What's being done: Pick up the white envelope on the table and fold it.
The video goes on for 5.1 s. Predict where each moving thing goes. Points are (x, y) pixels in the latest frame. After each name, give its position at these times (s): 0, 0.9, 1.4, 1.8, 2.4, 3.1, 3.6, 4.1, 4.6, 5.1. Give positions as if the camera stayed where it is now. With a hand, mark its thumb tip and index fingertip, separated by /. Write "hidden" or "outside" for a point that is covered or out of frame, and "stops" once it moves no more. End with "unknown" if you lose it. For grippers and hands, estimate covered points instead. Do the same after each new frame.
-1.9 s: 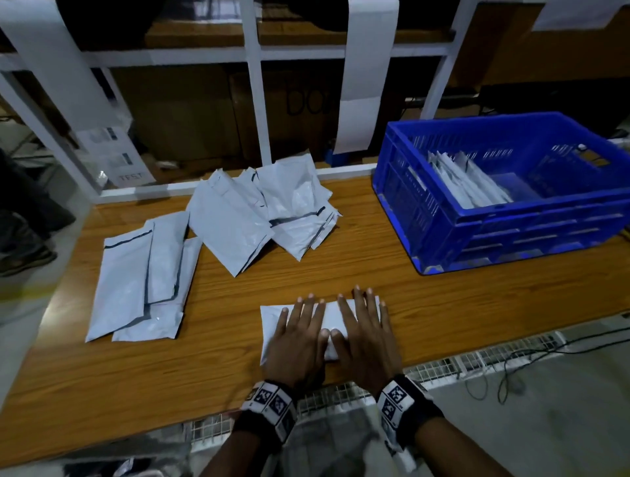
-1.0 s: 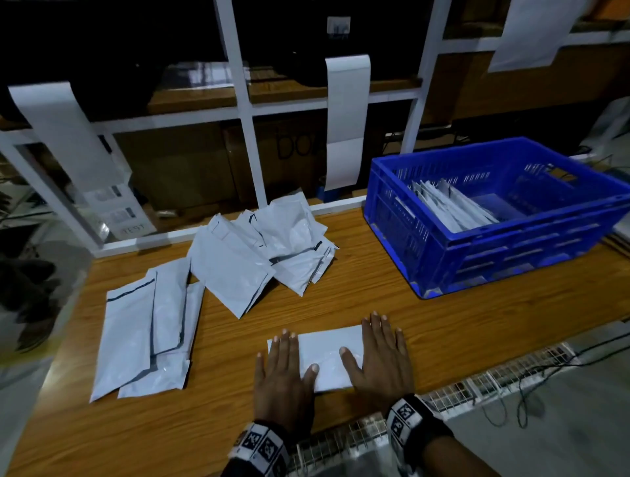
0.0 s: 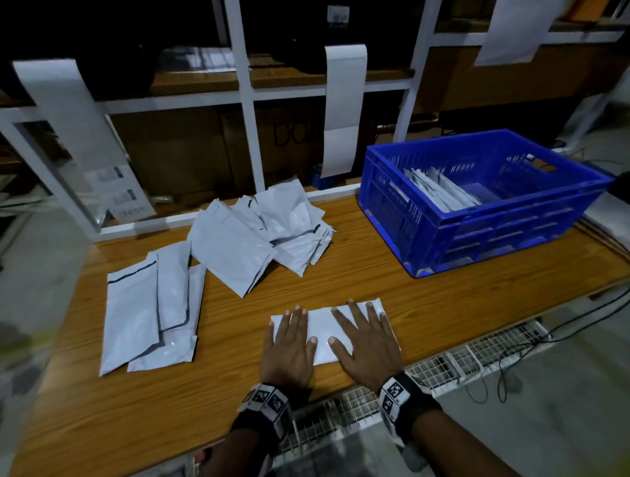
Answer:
left hand: (312, 336)/(302, 319) (304, 343)/(303, 317) (303, 343)/(305, 321) (298, 339)/(296, 316) (291, 335)/(285, 309) (293, 335)/(285, 306) (294, 333)/(287, 311) (293, 332)/(282, 309) stops
right hand: (335, 338)/(338, 312) (331, 332)/(330, 306) (326, 341)/(327, 313) (324, 339)/(316, 318) (359, 316)/(365, 293) (339, 326)/(342, 303) (327, 326)/(324, 306) (379, 310)/(386, 287) (318, 333)/(314, 316) (359, 312)/(356, 298)

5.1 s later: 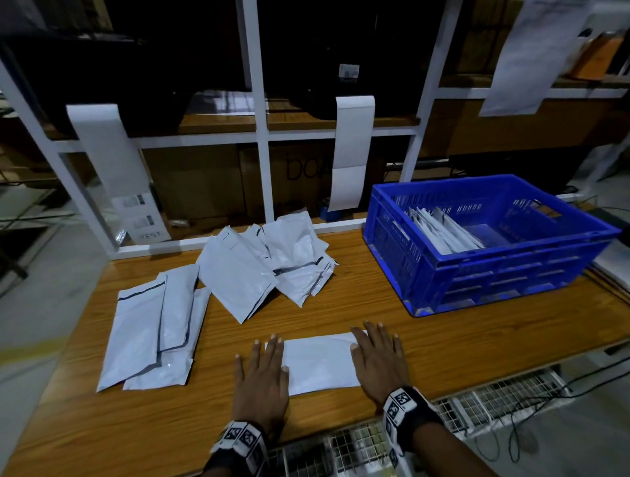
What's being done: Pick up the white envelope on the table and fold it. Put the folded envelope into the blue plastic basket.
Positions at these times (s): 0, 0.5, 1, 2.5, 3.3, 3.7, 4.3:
white envelope: (328, 363) (324, 382) (372, 317) (534, 162) (504, 221) (489, 242) (483, 229)
left hand: (285, 367)/(280, 337) (303, 379)/(288, 349) (360, 352)/(325, 322) (439, 220)/(439, 217) (447, 221)/(444, 224) stops
right hand: (355, 348)/(353, 333) (348, 364)/(363, 362) (419, 338)/(427, 342) (548, 191)/(541, 174) (516, 220)/(505, 213) (490, 232)/(481, 231) (488, 213)/(483, 218)

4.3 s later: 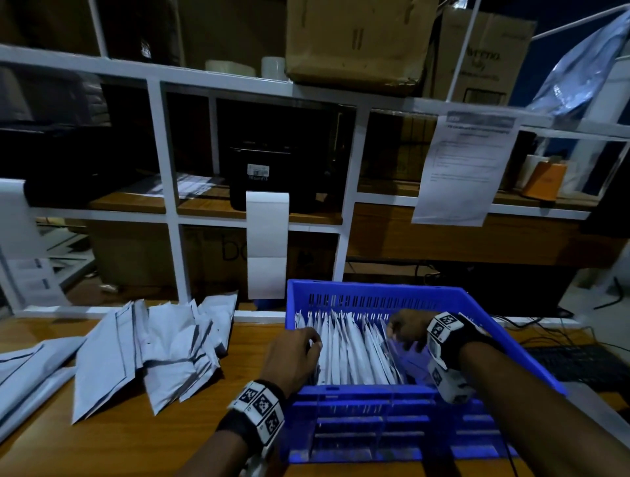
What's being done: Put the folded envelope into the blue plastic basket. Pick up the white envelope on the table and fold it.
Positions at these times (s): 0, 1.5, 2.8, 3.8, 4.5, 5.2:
white envelope with black stripe: (12, 366) (12, 366) (11, 392) outside outside outside
left hand: (323, 337)/(322, 339) outside/(79, 476) outside outside outside/(66, 472) outside/(31, 476)
right hand: (400, 334)/(392, 339) (188, 473)/(180, 453) outside/(15, 452) outside/(113, 454) outside/(113, 459) outside/(128, 447)

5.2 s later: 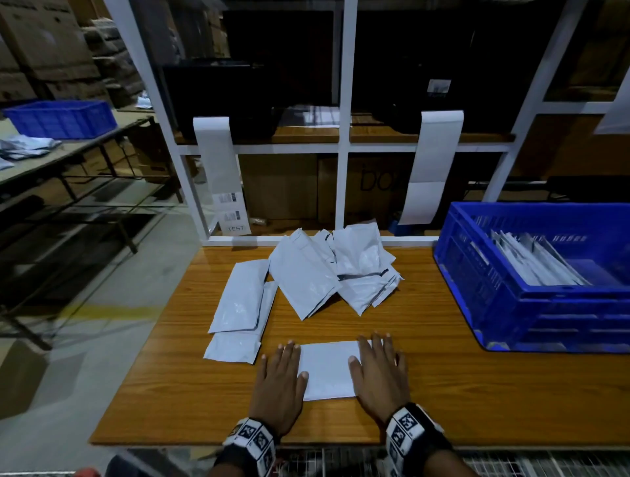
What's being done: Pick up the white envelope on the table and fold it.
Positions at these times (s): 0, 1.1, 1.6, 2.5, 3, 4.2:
left hand: (301, 371)/(297, 352) (297, 371)/(293, 357) (294, 373)/(293, 345) (292, 413)/(316, 364) (326, 368)/(320, 343) (309, 370)/(311, 342)
right hand: (351, 355)/(359, 337) (328, 357)/(338, 335) (313, 370)/(312, 348) (342, 370)/(349, 346) (346, 371)/(352, 345) (353, 368)/(354, 346)

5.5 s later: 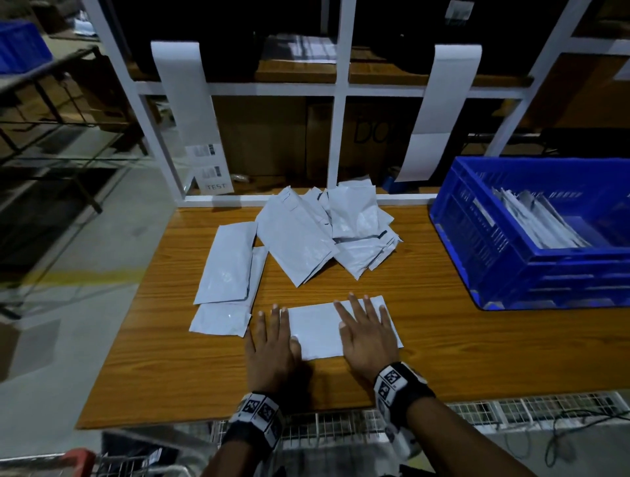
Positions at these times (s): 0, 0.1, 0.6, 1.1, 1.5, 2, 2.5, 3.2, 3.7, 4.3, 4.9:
white envelope with black stripe: (335, 329) (333, 330) (339, 344) (352, 347) (369, 327) (369, 352) (369, 350) (367, 352) (366, 353) (363, 357) (413, 408)
left hand: (292, 342)/(284, 319) (291, 342)/(283, 319) (300, 343)/(293, 314) (327, 331)/(318, 315) (345, 345)/(334, 350) (358, 337)/(352, 322) (356, 348)/(349, 327) (348, 338)/(340, 311) (335, 342)/(329, 308) (344, 347)/(337, 323) (405, 381)/(401, 386)
right hand: (343, 324)/(338, 302) (361, 320)/(358, 297) (371, 336)/(388, 291) (387, 325)/(388, 327) (431, 356)/(411, 339) (415, 373)/(401, 339) (365, 343)/(362, 319) (386, 341)/(385, 315) (369, 324)/(368, 306) (395, 346)/(398, 325) (436, 406)/(445, 394)

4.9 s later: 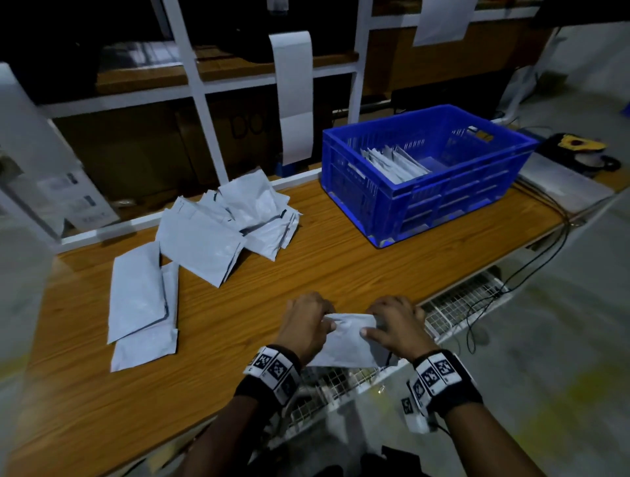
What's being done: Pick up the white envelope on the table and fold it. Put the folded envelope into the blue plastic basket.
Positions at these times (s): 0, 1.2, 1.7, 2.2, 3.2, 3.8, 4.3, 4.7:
white envelope with black stripe: (345, 340) (497, 138) (482, 102) (451, 108) (435, 158) (428, 156) hidden hidden
left hand: (333, 322)/(329, 327) (452, 126)/(450, 105) (398, 136)/(392, 125) (387, 165)/(377, 159) (383, 166)/(380, 156) (381, 166)/(380, 156) (402, 169)/(386, 144) (395, 205)/(373, 173)
right hand: (359, 330)/(368, 321) (515, 144)/(513, 146) (492, 105)/(499, 88) (461, 114)/(451, 105) (441, 160)/(434, 158) (431, 137)/(424, 143) (439, 138)/(429, 127) (430, 182)/(426, 157)

